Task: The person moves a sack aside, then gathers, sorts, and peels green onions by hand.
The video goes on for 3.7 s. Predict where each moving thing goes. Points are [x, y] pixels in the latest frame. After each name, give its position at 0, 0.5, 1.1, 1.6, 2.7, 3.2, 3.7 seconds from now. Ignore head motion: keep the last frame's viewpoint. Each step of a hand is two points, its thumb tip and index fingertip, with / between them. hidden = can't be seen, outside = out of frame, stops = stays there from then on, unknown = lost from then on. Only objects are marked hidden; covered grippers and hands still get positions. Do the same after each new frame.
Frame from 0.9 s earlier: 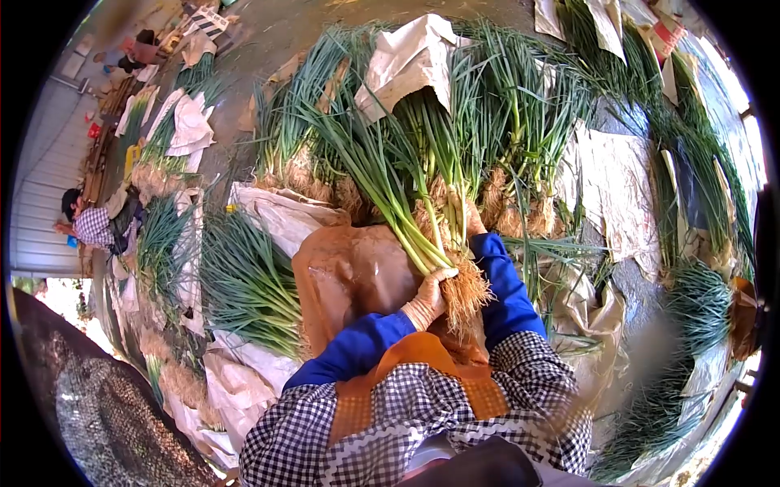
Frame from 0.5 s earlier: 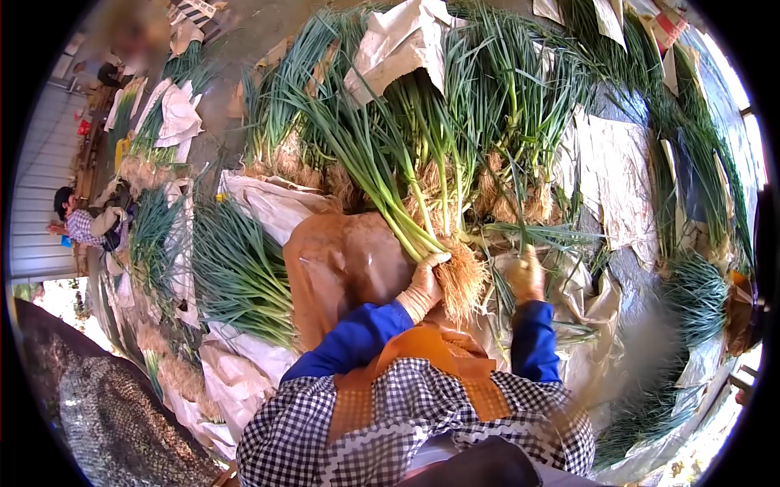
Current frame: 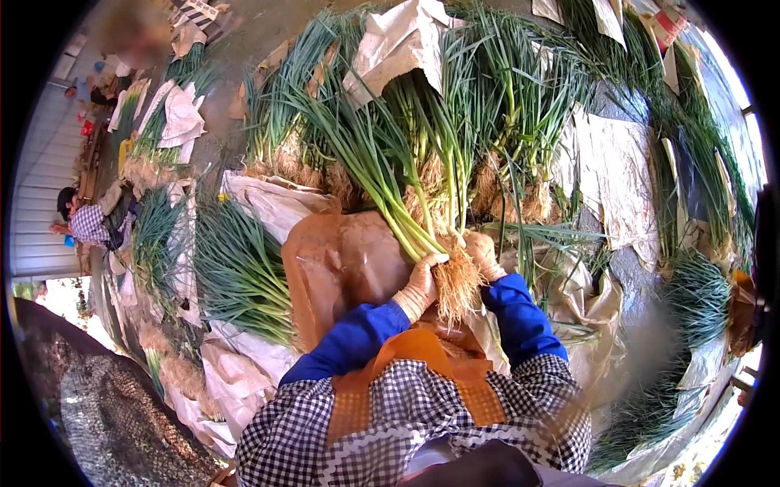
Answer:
bunch of green onions: [400, 209] [406, 215] [401, 208] [388, 203] [407, 210] [420, 212] [415, 210]
yellow-green onion leaf: hidden hidden hidden hidden [490, 195] [530, 228] [557, 282]
left hand: [443, 257]/[449, 249] [430, 254]/[448, 253] [435, 251]/[444, 240] [411, 251]/[422, 243] [446, 262]/[455, 256] stops
right hand: [454, 239]/[456, 237] [459, 243]/[458, 251] [464, 259]/[466, 260] [465, 208]/[457, 216] [485, 218]/[481, 227] [524, 267]/[515, 279] [543, 322]/[551, 323]

